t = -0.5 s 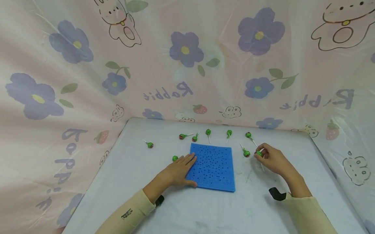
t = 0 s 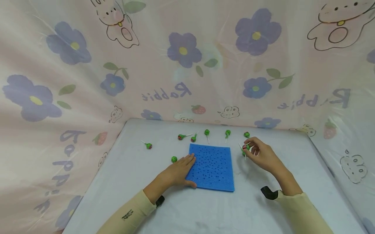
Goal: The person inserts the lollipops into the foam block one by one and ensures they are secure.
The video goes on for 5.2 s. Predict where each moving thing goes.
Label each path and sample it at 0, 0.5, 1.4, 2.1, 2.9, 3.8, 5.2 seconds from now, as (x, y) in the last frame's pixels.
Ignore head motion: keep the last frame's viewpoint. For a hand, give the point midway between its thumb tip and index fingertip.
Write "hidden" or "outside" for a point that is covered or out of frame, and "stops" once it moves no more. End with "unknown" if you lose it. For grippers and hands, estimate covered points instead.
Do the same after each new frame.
green and red wrapped lollipop: (246, 148) (231, 144) (214, 145) (206, 143) (202, 143) stops
right hand: (247, 149) (233, 145) (215, 145) (207, 144) (203, 144) stops

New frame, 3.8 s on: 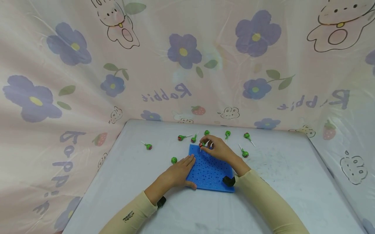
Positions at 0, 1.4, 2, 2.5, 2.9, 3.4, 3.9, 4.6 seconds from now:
right hand: (202, 147) (204, 146) (215, 146) (231, 149) (242, 151) (248, 153) (248, 155) (248, 157)

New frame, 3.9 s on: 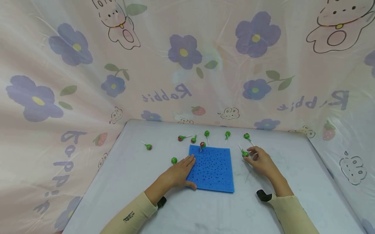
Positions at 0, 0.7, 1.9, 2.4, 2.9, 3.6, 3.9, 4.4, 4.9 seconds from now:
green and red wrapped lollipop: (245, 153) (245, 154) (241, 148) (237, 145) (230, 143) (221, 144) (218, 143) (215, 144) (213, 144)
right hand: (248, 155) (248, 157) (244, 149) (239, 146) (233, 143) (224, 144) (221, 144) (217, 144) (215, 144)

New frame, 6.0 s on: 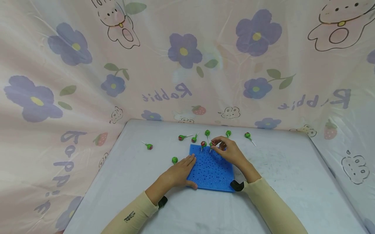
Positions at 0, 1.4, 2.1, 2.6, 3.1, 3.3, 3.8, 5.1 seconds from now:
right hand: (213, 145) (213, 146) (213, 146) (213, 145) (213, 146) (213, 146) (214, 145) (234, 137)

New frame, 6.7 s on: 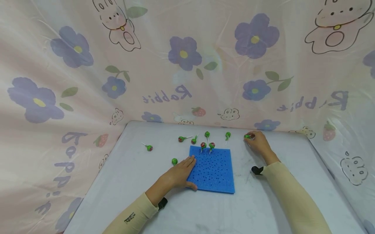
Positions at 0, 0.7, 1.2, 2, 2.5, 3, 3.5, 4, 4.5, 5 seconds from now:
green and red wrapped lollipop: (248, 136) (247, 138) (242, 138) (238, 138) (235, 138) (232, 138) (228, 144) (223, 145) stops
right hand: (249, 137) (247, 140) (243, 138) (239, 139) (236, 138) (233, 140) (229, 144) (224, 147) stops

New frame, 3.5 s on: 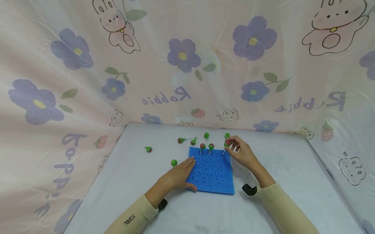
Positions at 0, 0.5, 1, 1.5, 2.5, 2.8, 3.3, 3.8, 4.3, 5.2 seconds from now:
green and red wrapped lollipop: (227, 145) (223, 146) (221, 147) stops
right hand: (228, 145) (223, 148) (221, 148) (221, 149) (220, 150) (220, 150) (220, 150) (220, 150) (225, 144) (232, 138)

